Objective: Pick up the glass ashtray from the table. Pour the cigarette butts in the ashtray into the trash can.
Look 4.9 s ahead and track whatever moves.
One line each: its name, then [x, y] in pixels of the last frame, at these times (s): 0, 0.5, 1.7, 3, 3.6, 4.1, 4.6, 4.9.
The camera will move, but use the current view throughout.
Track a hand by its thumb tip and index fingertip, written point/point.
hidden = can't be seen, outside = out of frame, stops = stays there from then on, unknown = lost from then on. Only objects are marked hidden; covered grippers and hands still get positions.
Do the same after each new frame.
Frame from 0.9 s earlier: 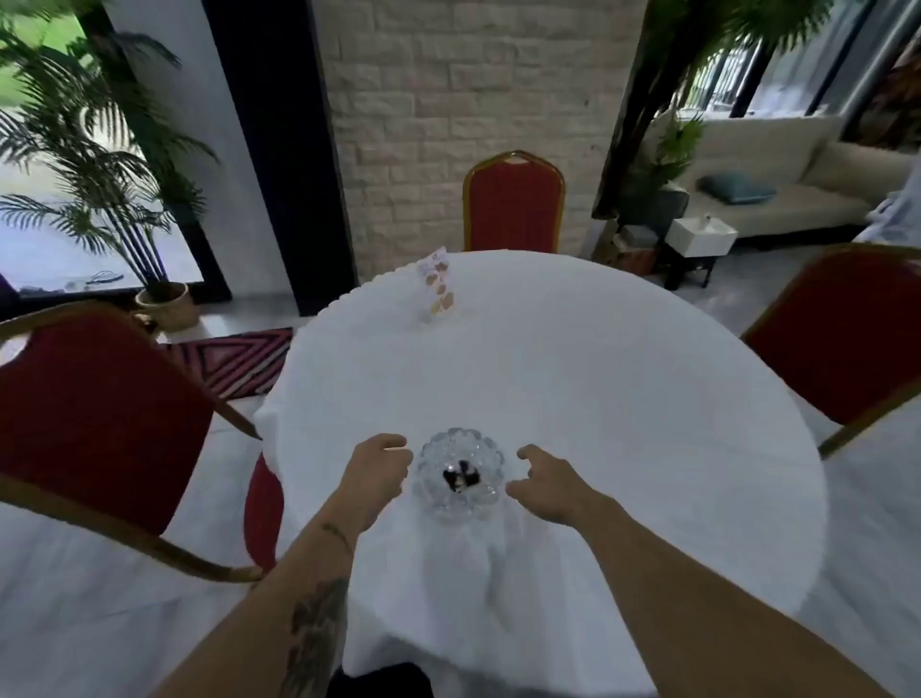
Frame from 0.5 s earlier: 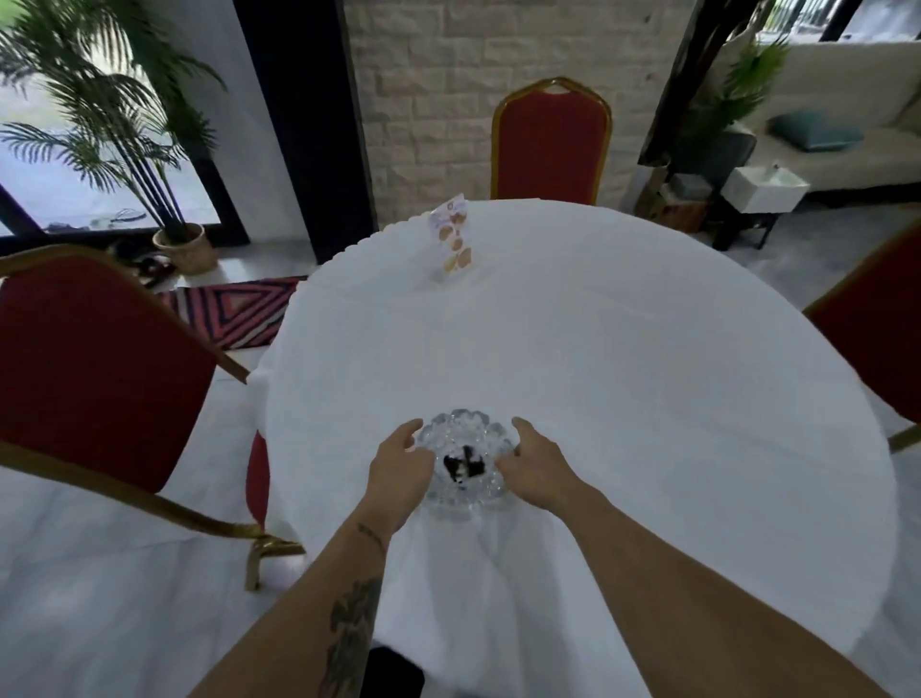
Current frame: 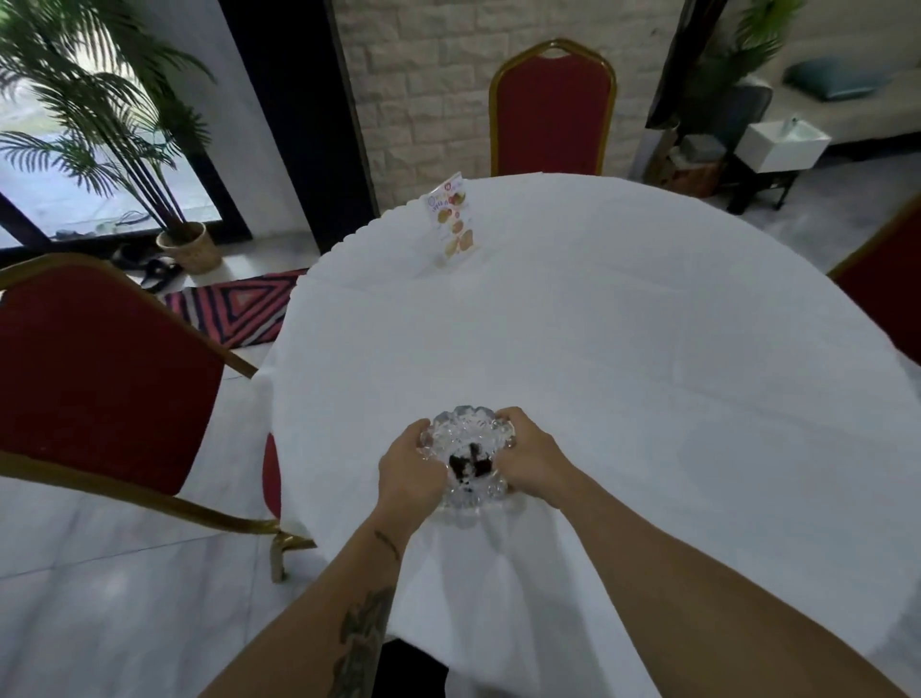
glass ashtray: [469, 455] [390, 553] outside [380, 676] [384, 679] [383, 691] [391, 680] [390, 691]
cigarette butts with ash: [471, 462] [391, 563] outside hidden hidden hidden hidden hidden
left hand: [424, 468]/[429, 421] [330, 575]/[357, 508] outside/[289, 693] [365, 673]/[372, 641] outside/[369, 655] outside/[364, 666] outside/[368, 651] outside/[369, 667]
right hand: [509, 461]/[492, 424] [438, 566]/[427, 509] outside [404, 694]/[385, 670] outside/[397, 677] stops

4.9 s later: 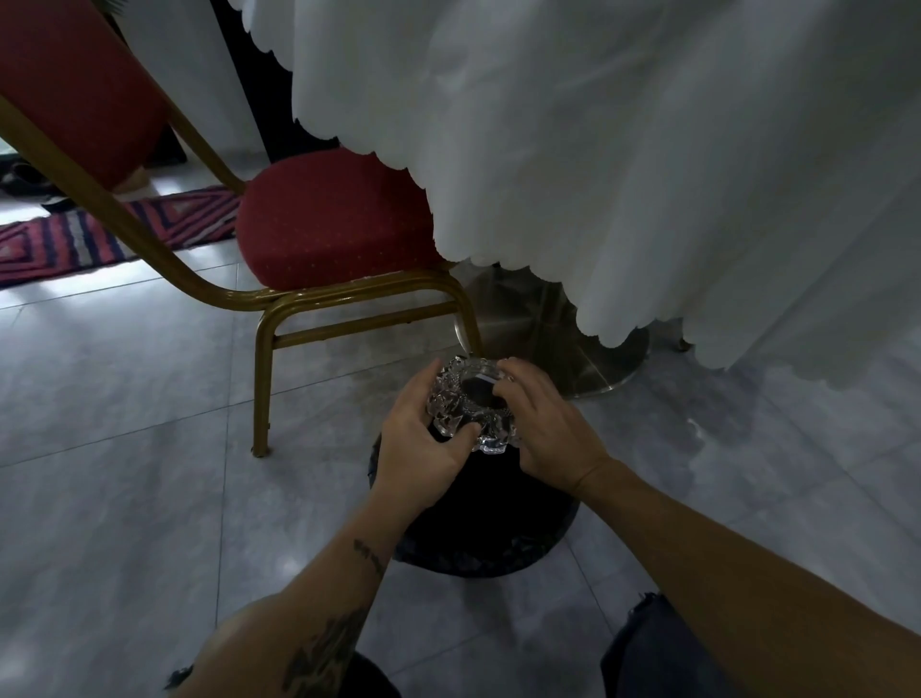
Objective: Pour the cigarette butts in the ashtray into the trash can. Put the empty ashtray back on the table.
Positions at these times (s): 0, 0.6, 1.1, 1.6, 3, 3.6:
glass ashtray: [476, 403] [481, 428] [462, 427] [436, 415] outside outside
left hand: [479, 428]/[445, 361] [452, 399]/[446, 400] [421, 422]/[440, 391] [387, 408]/[405, 369] outside outside
right hand: [512, 427]/[493, 386] [516, 428]/[499, 413] [495, 420]/[482, 389] [474, 403]/[469, 368] outside outside

